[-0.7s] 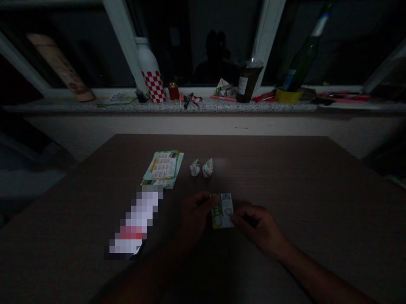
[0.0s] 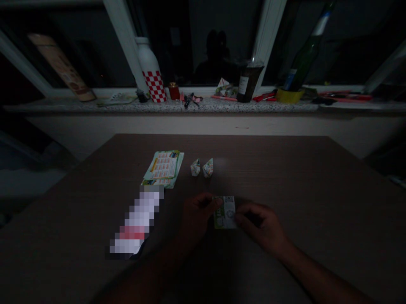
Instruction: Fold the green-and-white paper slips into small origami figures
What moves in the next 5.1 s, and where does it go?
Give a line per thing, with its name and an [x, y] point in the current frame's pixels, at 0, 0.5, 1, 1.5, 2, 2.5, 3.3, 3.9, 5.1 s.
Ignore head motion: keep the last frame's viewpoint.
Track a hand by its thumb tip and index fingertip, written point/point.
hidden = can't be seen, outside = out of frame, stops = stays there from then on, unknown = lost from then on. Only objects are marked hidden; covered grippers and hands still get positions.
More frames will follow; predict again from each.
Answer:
green-and-white paper slip: [225, 212] [233, 218] [238, 219] [239, 220] [238, 219] [238, 222] [240, 220] [244, 226] [244, 225]
left hand: [224, 201]/[220, 207] [230, 212]/[230, 217] [234, 218]/[237, 221] [236, 225]/[239, 222] [234, 229]/[237, 232] [229, 225]/[232, 226] [239, 229]/[239, 228] [242, 230]/[243, 232] [241, 230]/[244, 232]
right hand: [236, 215]/[236, 221] [245, 213]/[244, 216] [249, 219]/[249, 223] [244, 225]/[245, 230] [239, 230]/[239, 238] [241, 229]/[244, 236] [244, 228]/[245, 233] [248, 231]/[249, 236] [246, 229]/[249, 234]

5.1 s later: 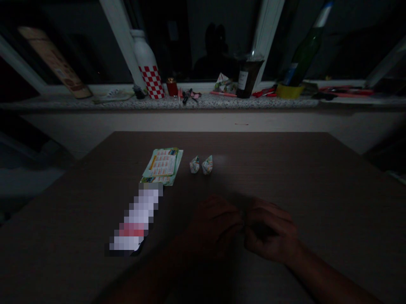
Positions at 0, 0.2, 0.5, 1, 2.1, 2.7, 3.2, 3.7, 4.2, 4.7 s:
green-and-white paper slip: [244, 221] [244, 221] [243, 221] [238, 221] [230, 206] [231, 207] [235, 213] [235, 205] [238, 203] [237, 207]
left hand: [240, 226]/[244, 228] [240, 225]/[244, 229] [240, 224]/[243, 228] [232, 217]/[235, 221] [221, 202]/[223, 204] [220, 199]/[221, 196] [232, 228]/[237, 197] [234, 220]/[233, 192] [233, 217]/[233, 192] [223, 208]/[226, 184]
right hand: [246, 225]/[249, 230] [246, 225]/[248, 229] [244, 224]/[249, 228] [246, 220]/[250, 226] [242, 214]/[240, 215] [245, 205]/[244, 212] [245, 202]/[247, 212] [240, 218]/[238, 198] [240, 209]/[235, 197] [242, 207]/[238, 191]

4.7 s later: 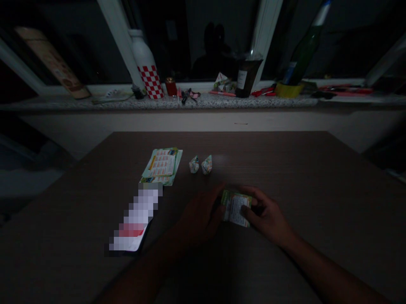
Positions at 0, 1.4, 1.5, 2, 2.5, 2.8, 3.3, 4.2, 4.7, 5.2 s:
green-and-white paper slip: [237, 207] [230, 215] [230, 216] [230, 215] [231, 214] stops
left hand: [222, 208]/[226, 184] [219, 222]/[229, 221] [221, 225]/[230, 221] [222, 233]/[227, 226] [219, 218]/[220, 221] [220, 212]/[216, 214] [218, 211]/[216, 213] [219, 210]/[216, 212] [219, 210]/[216, 212] [221, 212]/[216, 213]
right hand: [242, 207]/[238, 191] [239, 218]/[229, 210] [238, 221]/[227, 211] [239, 224]/[227, 211] [239, 224]/[226, 211] [238, 224]/[226, 209] [234, 220]/[226, 210] [235, 222]/[224, 210] [231, 220]/[224, 210] [234, 224]/[223, 211]

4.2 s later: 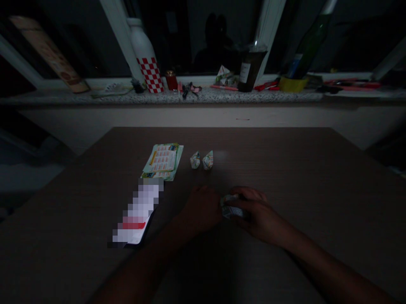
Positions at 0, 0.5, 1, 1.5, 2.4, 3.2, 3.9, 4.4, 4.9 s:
left hand: [219, 205]/[217, 207] [220, 205]/[217, 207] [222, 207]/[217, 208] [225, 212]/[216, 208] [216, 213]/[222, 206] [234, 212]/[235, 214] [231, 207]/[230, 208] [215, 197]/[216, 196] [231, 208]/[234, 207]
right hand: [236, 217]/[225, 205] [232, 215]/[225, 205] [235, 219]/[224, 206] [235, 218]/[224, 205] [237, 220]/[224, 207] [243, 217]/[234, 213] [243, 215]/[233, 213] [251, 207]/[246, 204] [243, 207]/[240, 205]

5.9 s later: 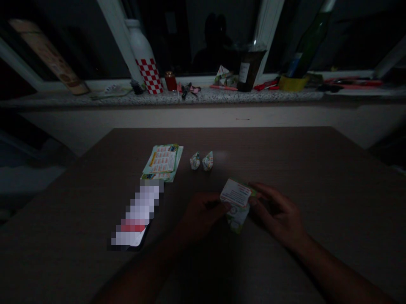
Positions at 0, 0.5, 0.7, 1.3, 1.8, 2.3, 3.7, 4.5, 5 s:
green-and-white paper slip: [237, 203] [237, 204] [236, 200] [239, 214] [239, 212] [239, 215] [238, 213] [237, 210] [237, 209]
left hand: [232, 205]/[237, 206] [228, 198]/[231, 201] [230, 201]/[229, 204] [235, 207]/[235, 210] [236, 208]/[234, 208] [234, 210]/[232, 214] [235, 207]/[236, 209] [233, 202]/[232, 202] [233, 202]/[231, 203]
right hand: [251, 202]/[248, 187] [242, 219]/[235, 212] [246, 216]/[240, 212] [244, 216]/[244, 220] [244, 215]/[246, 218] [241, 218]/[249, 222] [242, 213]/[245, 209] [242, 208]/[241, 203] [241, 206]/[241, 204]

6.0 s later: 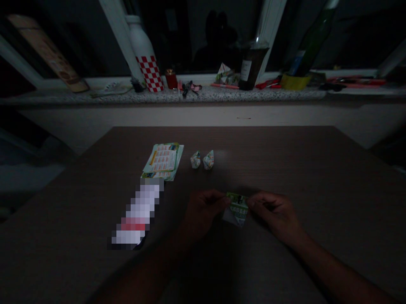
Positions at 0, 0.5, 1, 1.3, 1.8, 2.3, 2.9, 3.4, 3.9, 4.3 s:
green-and-white paper slip: [236, 209] [235, 207] [235, 206] [235, 205] [233, 204] [231, 204] [231, 202] [230, 200] [234, 204] [236, 207]
left hand: [232, 200]/[231, 203] [231, 198]/[230, 201] [230, 197]/[229, 201] [229, 197]/[229, 200] [228, 195]/[226, 197] [227, 194]/[225, 198] [226, 192]/[225, 196] [225, 191]/[223, 194] [228, 195]/[227, 200] [230, 197]/[228, 202]
right hand: [247, 201]/[247, 210] [244, 206]/[245, 216] [243, 207]/[246, 219] [243, 208]/[245, 219] [242, 210]/[245, 222] [239, 212]/[245, 228] [240, 212]/[251, 228] [240, 212]/[249, 225] [241, 208]/[246, 219] [243, 207]/[250, 222]

